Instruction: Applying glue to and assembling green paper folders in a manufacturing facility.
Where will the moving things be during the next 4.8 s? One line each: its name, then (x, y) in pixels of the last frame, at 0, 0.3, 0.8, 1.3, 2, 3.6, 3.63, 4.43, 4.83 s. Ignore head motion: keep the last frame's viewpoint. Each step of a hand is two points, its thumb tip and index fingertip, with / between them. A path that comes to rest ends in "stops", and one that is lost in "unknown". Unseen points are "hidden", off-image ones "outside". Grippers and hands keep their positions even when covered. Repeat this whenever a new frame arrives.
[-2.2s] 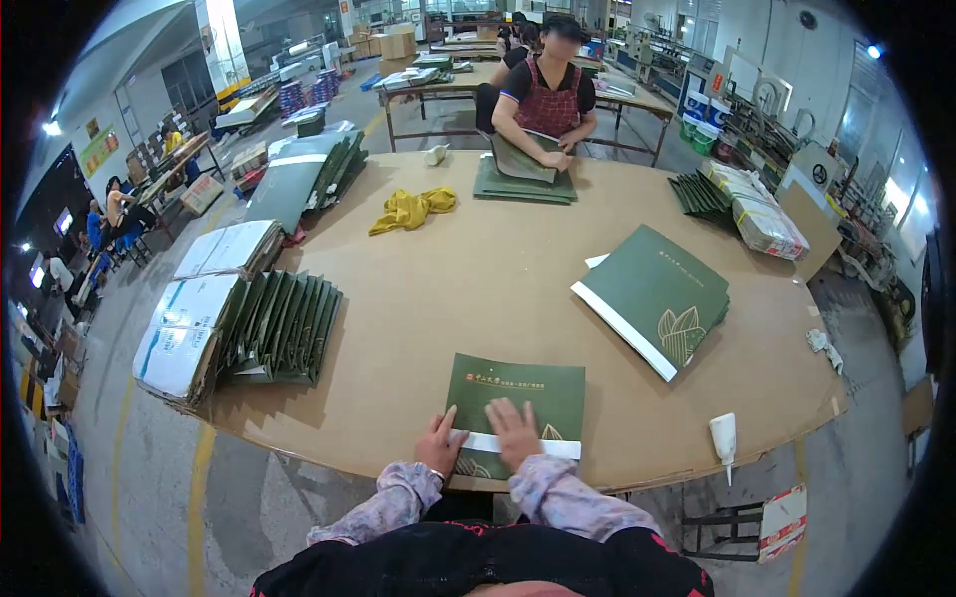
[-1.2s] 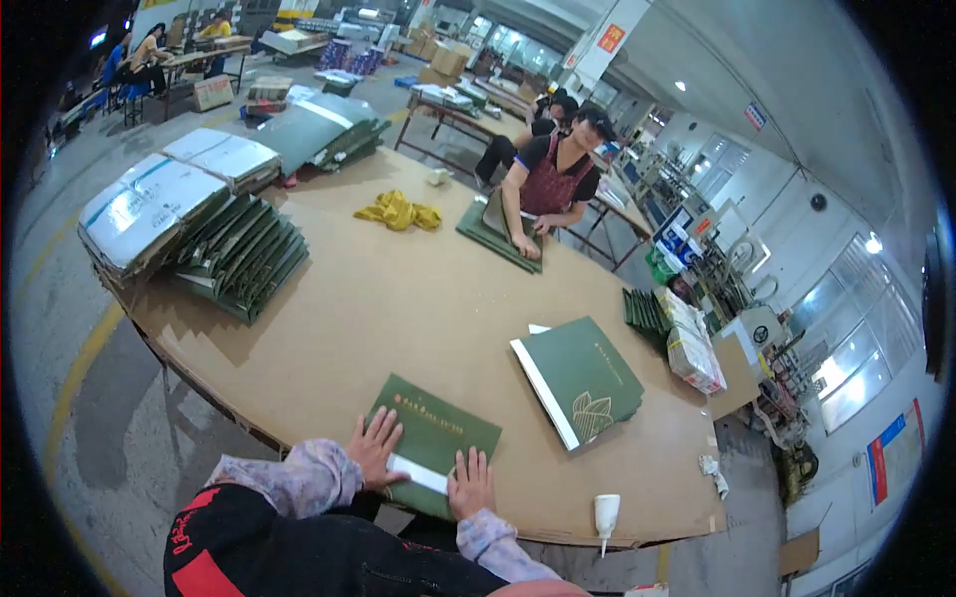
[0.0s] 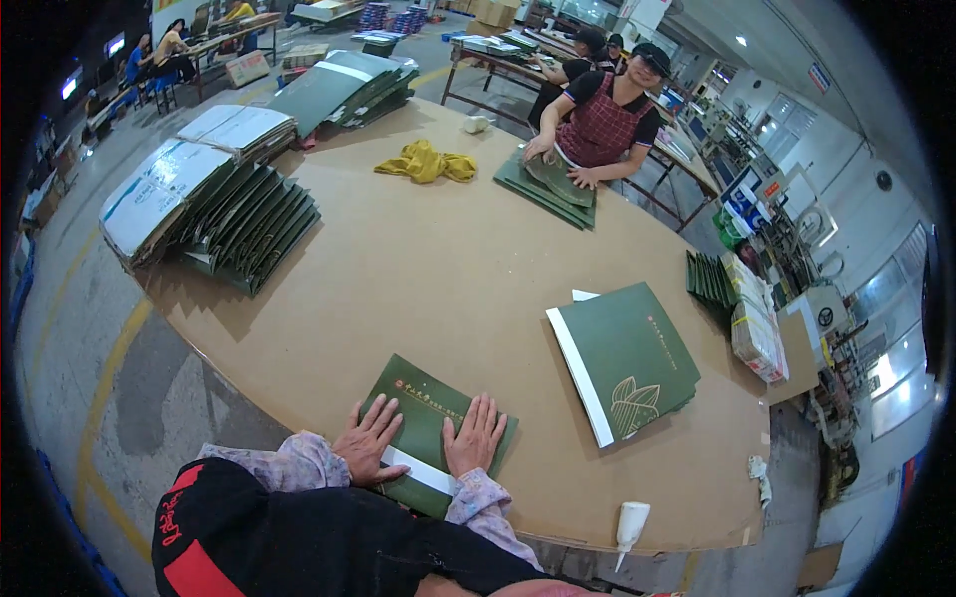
green paper folder with gold print and white edge: (430, 434) (427, 439) (432, 433) (430, 433) (438, 433) (439, 433) (442, 433) (458, 432) (457, 427)
left hand: (405, 472)/(395, 418) (404, 475)/(395, 422) (407, 467)/(401, 421) (409, 465)/(403, 422) (391, 458)/(394, 428) (393, 450)/(393, 419) (397, 450)/(398, 419) stops
right hand: (446, 421)/(480, 399) (447, 426)/(478, 403) (452, 418)/(483, 394) (427, 451)/(449, 421) (443, 486)/(471, 458) (443, 485)/(466, 456) (435, 479)/(458, 451) (407, 414)/(414, 384) (400, 390)/(411, 360)

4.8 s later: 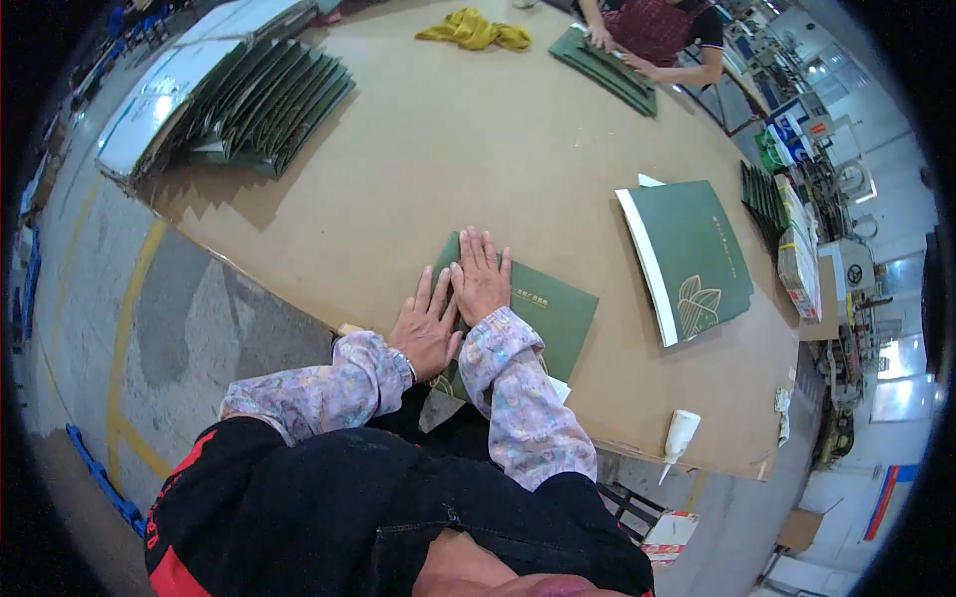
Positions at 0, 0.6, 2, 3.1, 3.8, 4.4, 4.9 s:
green paper folder with gold print and white edge: (520, 310) (504, 326) (516, 316) (505, 327) (500, 320) stops
right hand: (455, 268)/(468, 234) (517, 376)/(560, 349) (429, 277)/(456, 240) (525, 352)/(558, 324) (524, 342)/(555, 315) (510, 344)/(535, 316) (504, 357)/(515, 326)

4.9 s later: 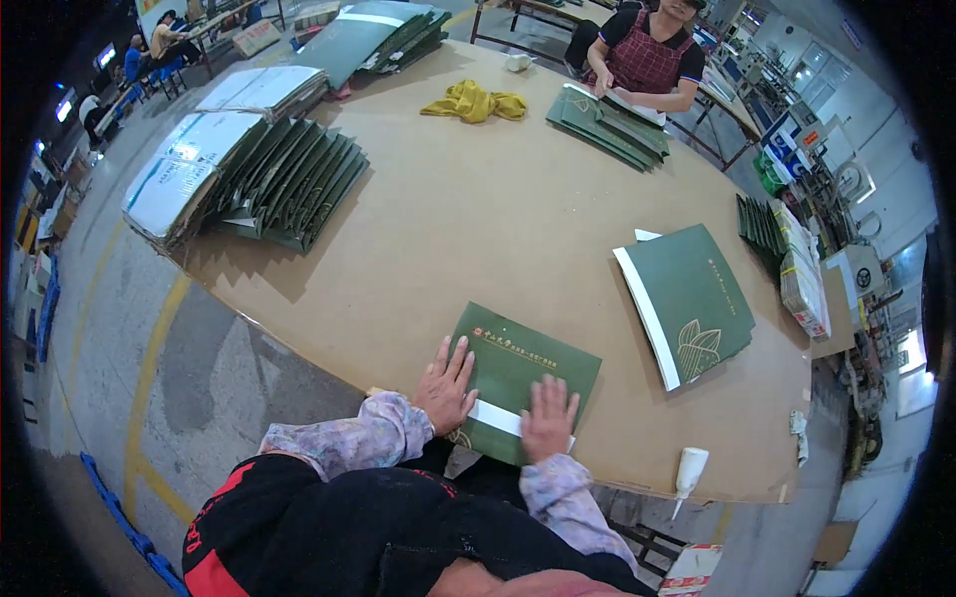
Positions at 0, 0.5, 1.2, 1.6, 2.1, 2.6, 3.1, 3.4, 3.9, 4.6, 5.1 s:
green paper folder with gold print and white edge: (512, 384) (523, 375) (518, 364) (520, 347) (522, 342) (519, 348) (525, 349) (528, 341) (535, 344) (538, 349) (538, 352)
left hand: (473, 394)/(469, 356) (472, 375)/(467, 333) (437, 382)/(432, 387) (427, 371)/(433, 382) (435, 393)/(435, 388) (430, 394)/(421, 391) (439, 400)/(443, 391) (450, 396)/(451, 388) (443, 390)/(447, 379) (441, 369)/(456, 353) (445, 376)/(457, 350)
right hand: (519, 413)/(528, 385) (552, 409)/(563, 384) (515, 428)/(522, 411) (508, 423)/(519, 417) (489, 434)/(504, 407) (494, 444)/(498, 407) (472, 417)/(457, 398) (472, 410)/(468, 386) (467, 396)/(466, 386) (462, 400)/(450, 381) (454, 405)/(445, 393)

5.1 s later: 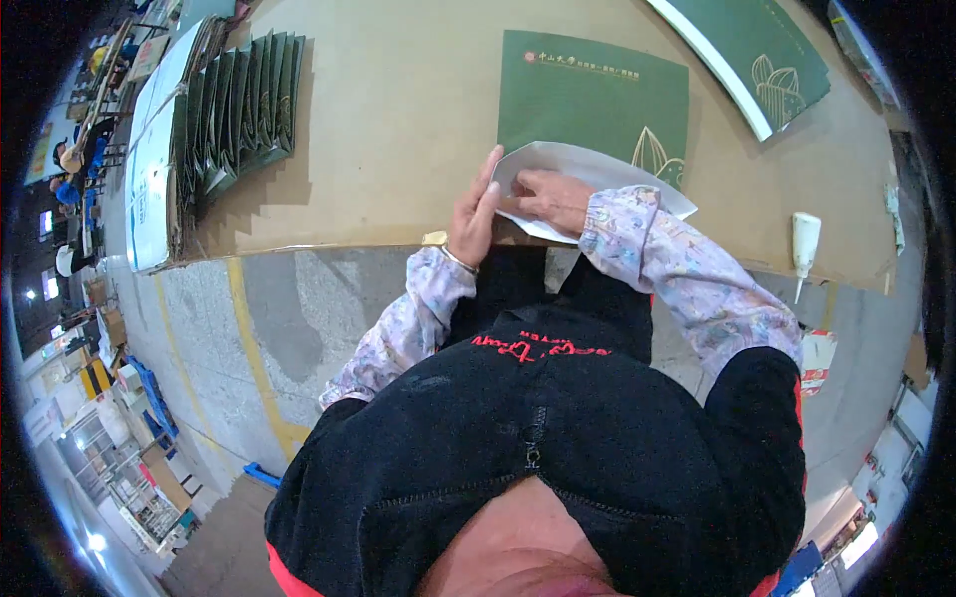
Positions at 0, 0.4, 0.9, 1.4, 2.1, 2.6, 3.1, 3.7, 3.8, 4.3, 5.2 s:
green paper folder with gold print and white edge: (592, 119) (594, 133) (596, 123) (592, 129) (534, 110) (526, 117) (527, 116) (526, 124) (527, 123) (533, 118) (541, 115)
left hand: (495, 187)/(497, 153) (480, 180)/(489, 151) (522, 200)/(498, 149) (546, 218)/(513, 158) (478, 204)/(465, 150) (595, 204)/(615, 176) (601, 202)/(615, 181) (607, 207)/(617, 187) (607, 207)/(617, 187) (619, 198)/(620, 190) (631, 205)/(631, 189)
right hand: (523, 215)/(507, 206) (513, 217)/(487, 202) (506, 206)/(496, 194) (684, 244)/(688, 213) (622, 210)/(626, 192) (645, 204)/(633, 183) (639, 210)/(627, 195) (636, 201)/(627, 185) (635, 201)/(627, 184) (640, 209)/(635, 189) (658, 198)/(645, 162)

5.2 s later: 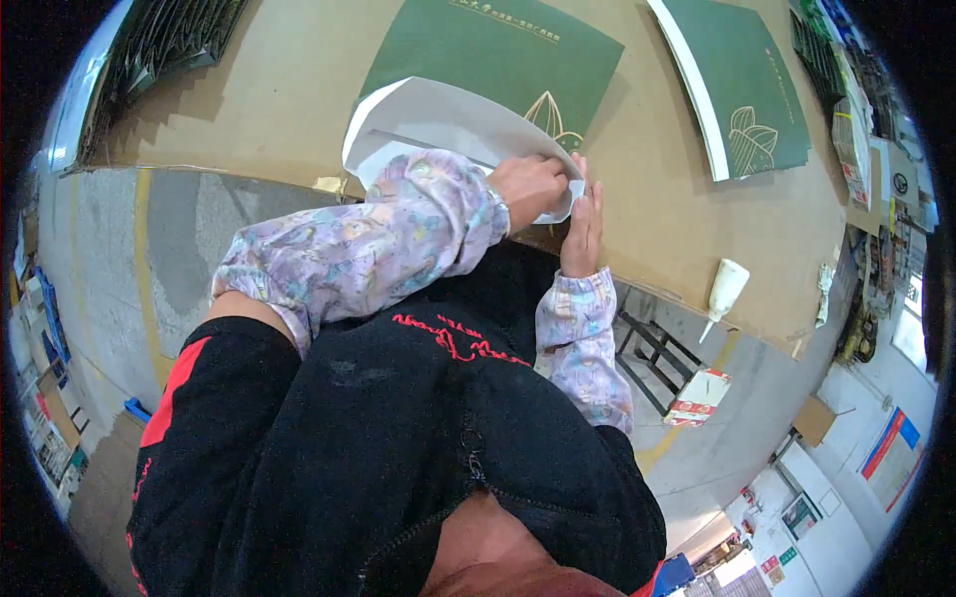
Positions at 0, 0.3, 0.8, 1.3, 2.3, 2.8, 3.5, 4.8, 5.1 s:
green paper folder with gold print and white edge: (485, 82) (481, 90) (479, 83) (487, 84) (481, 85) (477, 94) (484, 109) (503, 124) (508, 119)
left hand: (550, 201)/(556, 185) (544, 203)/(549, 187) (519, 214)/(536, 198) (411, 193)/(405, 124) (386, 120)/(400, 81) (400, 164)/(422, 123) (403, 237)/(417, 153) (401, 180)/(411, 163) (420, 190)/(438, 159)
right hand: (583, 201)/(581, 161) (571, 211)/(588, 158) (513, 211)/(568, 156) (495, 206)/(555, 157) (544, 156)/(558, 126) (521, 182)/(520, 141) (492, 257)/(530, 186) (552, 223)/(562, 219) (543, 224)/(561, 200)

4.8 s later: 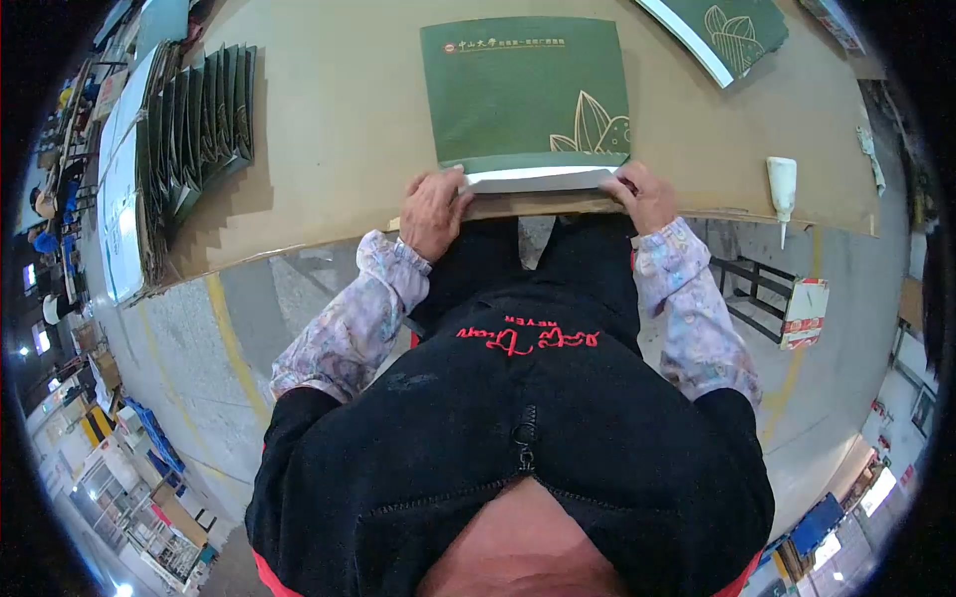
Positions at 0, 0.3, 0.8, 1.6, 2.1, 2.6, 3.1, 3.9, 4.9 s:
green paper folder with gold print and white edge: (529, 116) (531, 110) (528, 108) (527, 103) (526, 105) (534, 100) (527, 97) (519, 90) (514, 88)
white glue bottle: (783, 188) (783, 188) (783, 188) (783, 188) (783, 188) (783, 188) (777, 168) (556, 109) (541, 106)
left hand: (464, 197)/(466, 179) (484, 199)/(489, 166) (523, 180)/(503, 141) (497, 176)/(485, 129) (499, 186)/(488, 141) (461, 178)/(460, 147) (450, 159)/(448, 142) (466, 157)/(468, 145) (467, 159)/(463, 145)
right hand: (609, 188)/(617, 181) (602, 191)/(608, 163) (586, 185)/(605, 172) (595, 159)/(606, 116) (592, 128)/(578, 89) (668, 121)/(688, 93) (762, 168)/(794, 155) (582, 104)/(601, 59) (549, 99)/(580, 62)

